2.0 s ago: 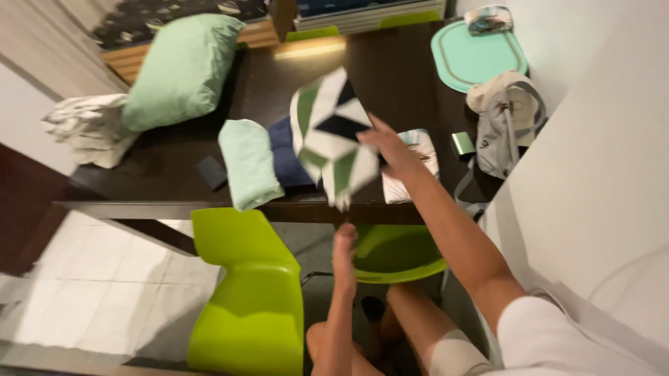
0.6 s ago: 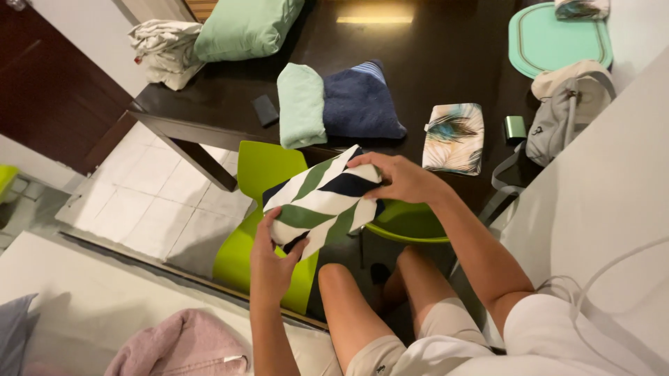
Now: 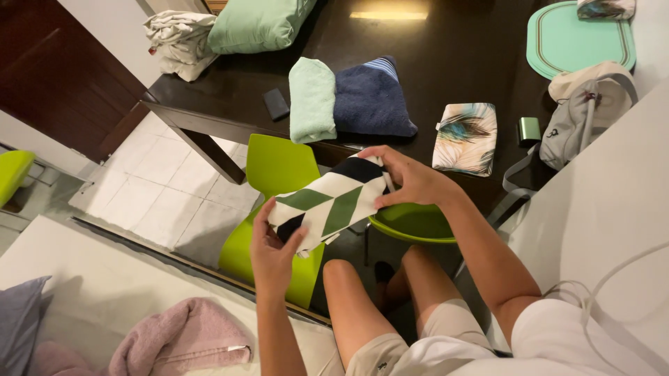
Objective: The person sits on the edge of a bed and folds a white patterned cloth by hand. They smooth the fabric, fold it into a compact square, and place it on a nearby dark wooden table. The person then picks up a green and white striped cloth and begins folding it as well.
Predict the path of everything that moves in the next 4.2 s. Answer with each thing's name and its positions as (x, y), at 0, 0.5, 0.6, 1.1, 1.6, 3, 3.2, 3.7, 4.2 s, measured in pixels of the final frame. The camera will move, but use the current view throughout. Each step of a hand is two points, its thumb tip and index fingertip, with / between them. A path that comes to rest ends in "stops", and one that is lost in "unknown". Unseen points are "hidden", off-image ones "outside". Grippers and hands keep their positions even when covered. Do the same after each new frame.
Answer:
green, navy and white chevron cloth: (328, 203) (327, 197) (331, 197) (317, 203) (422, 131) (492, 132) stops
left hand: (306, 229)/(276, 202) (301, 228)/(278, 206) (303, 229)/(285, 214) (329, 230)/(333, 227) (380, 244)/(375, 230) (354, 243)/(342, 231) (313, 267)/(301, 259) outside outside
right hand: (375, 207)/(360, 156) (374, 183)/(363, 159) (375, 178)/(370, 160) (353, 183)/(341, 175) (445, 138)/(457, 106) (386, 150)/(394, 125) (375, 156)/(381, 134) (247, 330)/(233, 316) (266, 371)/(252, 360)

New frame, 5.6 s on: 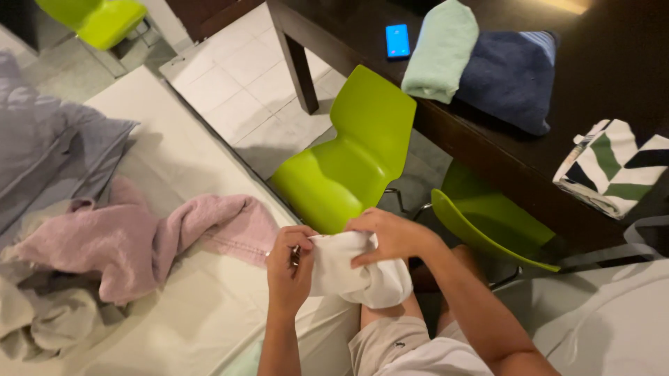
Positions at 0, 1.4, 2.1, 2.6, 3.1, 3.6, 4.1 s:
white feather-print cloth: (355, 268) (433, 132) (437, 133) (432, 134) (418, 152) (365, 163) (327, 161)
left hand: (311, 251)/(310, 246) (388, 73)/(387, 60) (390, 71)/(369, 60) (394, 78)/(375, 72) (399, 175)/(390, 143) (330, 175)/(315, 181) (282, 186)/(283, 191)
right hand: (357, 264)/(352, 237) (456, 137)/(455, 127) (455, 135)/(455, 127) (451, 135)/(452, 126) (401, 164)/(397, 153) (375, 141)/(365, 128) (357, 166)/(349, 157)

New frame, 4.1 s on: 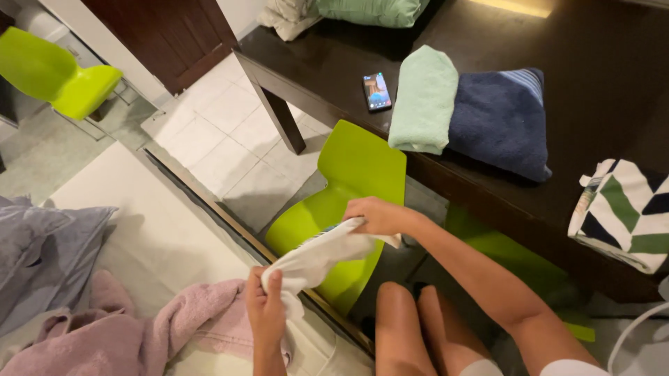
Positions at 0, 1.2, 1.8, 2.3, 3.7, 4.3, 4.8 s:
white feather-print cloth: (322, 256) (355, 313) (355, 340) (369, 371) (343, 344) (365, 340) (349, 345)
left hand: (277, 274)/(279, 278) (223, 372)/(219, 362) (207, 367)/(213, 358) outside/(323, 361) (309, 350)/(309, 347) (325, 356)/(325, 350) (287, 356)/(288, 335)
right hand: (355, 235)/(346, 225) (480, 283)/(485, 270) (503, 289)/(496, 275) (450, 322)/(441, 303) (387, 284)/(392, 290) (402, 287)/(405, 296) (408, 284)/(407, 293)

